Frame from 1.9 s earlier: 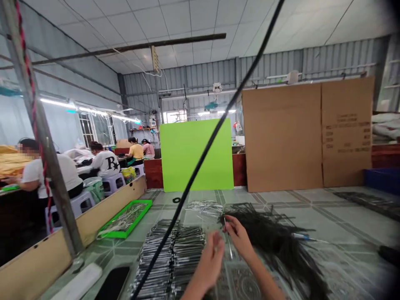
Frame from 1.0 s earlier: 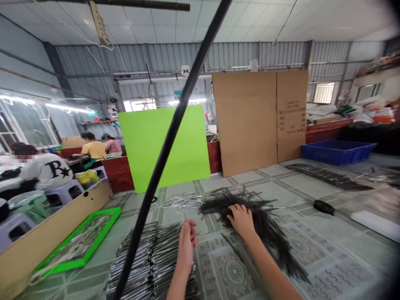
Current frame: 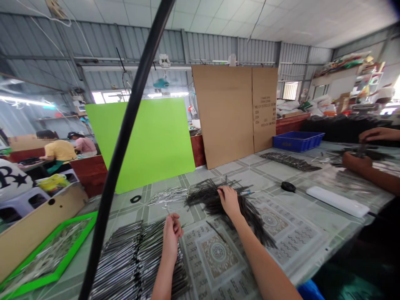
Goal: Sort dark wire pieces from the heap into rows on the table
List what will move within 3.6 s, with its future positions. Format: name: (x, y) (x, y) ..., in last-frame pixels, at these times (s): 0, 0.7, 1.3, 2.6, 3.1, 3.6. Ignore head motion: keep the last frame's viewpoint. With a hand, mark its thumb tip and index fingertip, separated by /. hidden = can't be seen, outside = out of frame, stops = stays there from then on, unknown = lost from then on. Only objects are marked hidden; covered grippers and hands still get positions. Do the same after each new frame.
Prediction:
thin silver wire: (168, 212) (164, 215) (165, 225) (167, 226) (164, 228) (168, 228)
dark wire piece: (220, 193) (192, 209) (180, 230) (182, 230) (177, 233) (184, 231)
left hand: (172, 215)/(179, 218) (167, 217)/(169, 222) (145, 221)/(158, 225) (150, 220)/(163, 222) (147, 224)/(162, 222) (146, 223)/(162, 222)
right hand: (219, 190)/(218, 190) (189, 211)/(184, 208) (180, 229)/(180, 233) (179, 233)/(174, 230) unknown

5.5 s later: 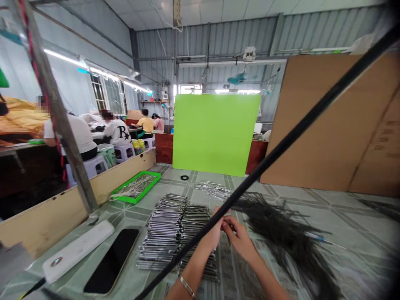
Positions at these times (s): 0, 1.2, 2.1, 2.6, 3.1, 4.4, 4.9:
thin silver wire: (223, 220) (213, 212) (204, 219) hidden hidden hidden hidden
dark wire piece: (230, 227) (222, 215) (209, 222) hidden hidden hidden hidden
left hand: (222, 213)/(227, 214) (202, 198)/(196, 197) (192, 197)/(186, 192) (208, 206)/(207, 201) (211, 211)/(210, 212) (210, 215)/(210, 215) (211, 215)/(211, 214)
right hand: (223, 221)/(219, 223) (228, 217)/(226, 218) (213, 225)/(212, 230) (223, 225)/(221, 226) (244, 234)/(238, 230) (217, 208)/(219, 207) unknown

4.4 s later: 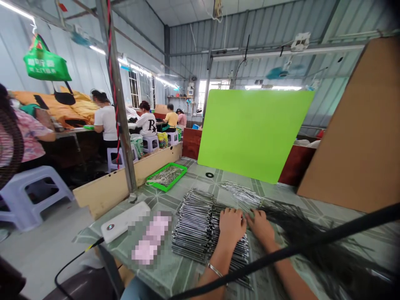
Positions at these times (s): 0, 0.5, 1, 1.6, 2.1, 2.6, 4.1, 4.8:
dark wire piece: hidden hidden hidden (258, 227) (260, 231) (259, 228) (233, 213) hidden
left hand: (244, 220)/(243, 220) (246, 221)/(245, 220) (250, 218)/(248, 206) (247, 208)/(248, 203) (254, 217)/(257, 210) (258, 223)/(263, 215) (228, 200)/(227, 196) (239, 205)/(239, 203)

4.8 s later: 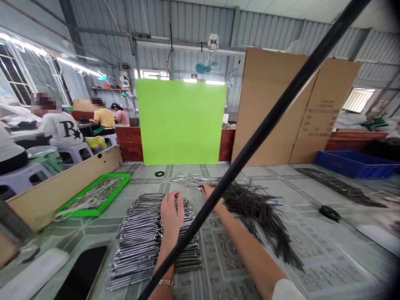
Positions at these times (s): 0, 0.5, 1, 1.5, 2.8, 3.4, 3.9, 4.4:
dark wire piece: hidden (200, 192) (200, 198) (198, 204) (201, 208) (166, 201) (179, 205) hidden
left hand: (180, 197)/(181, 194) (182, 196)/(181, 192) (190, 201)/(192, 189) (188, 202)/(191, 189) (205, 213)/(206, 197) (148, 208)/(141, 191) (175, 197)/(177, 200) (183, 201)/(181, 207)
right hand: (202, 188)/(198, 188) (199, 194)/(197, 194) (197, 200)/(196, 195) (199, 208)/(192, 205) (199, 208)/(193, 208) (179, 208)/(173, 204) (179, 208)/(174, 206) (200, 194)/(195, 189)

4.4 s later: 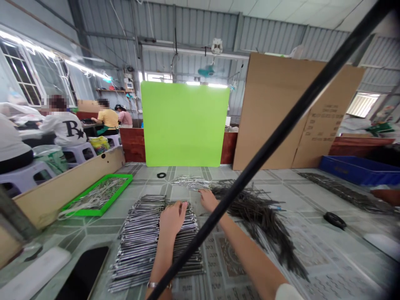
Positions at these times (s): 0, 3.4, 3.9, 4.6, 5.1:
thin silver wire: hidden hidden hidden (195, 197) (205, 213)
dark wire piece: hidden (224, 205) (212, 207) (216, 201) (217, 205)
right hand: (202, 196)/(196, 192) (225, 206)/(224, 206) (207, 207)/(205, 207) (213, 202)/(210, 201) (215, 205)/(212, 205)

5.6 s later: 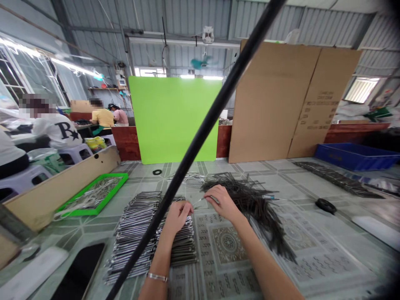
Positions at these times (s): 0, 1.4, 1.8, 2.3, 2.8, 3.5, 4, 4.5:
thin silver wire: (196, 206) (197, 206) (196, 211) (182, 211) (171, 209) (170, 214) hidden hidden
dark wire piece: (209, 198) (211, 201) (208, 209) (192, 213) (182, 210) (181, 217) hidden hidden
left hand: (191, 202)/(193, 215) (193, 203)/(193, 218) (194, 205)/(191, 221) (167, 199)/(178, 193) (132, 203)/(150, 195) (133, 202)/(152, 195) (118, 210)/(139, 199) (130, 206)/(149, 197)
right hand: (207, 198)/(204, 199) (206, 200)/(204, 202) (202, 209)/(199, 210) (187, 215)/(183, 214) (187, 212)/(183, 211) (182, 220)/(177, 219) unknown

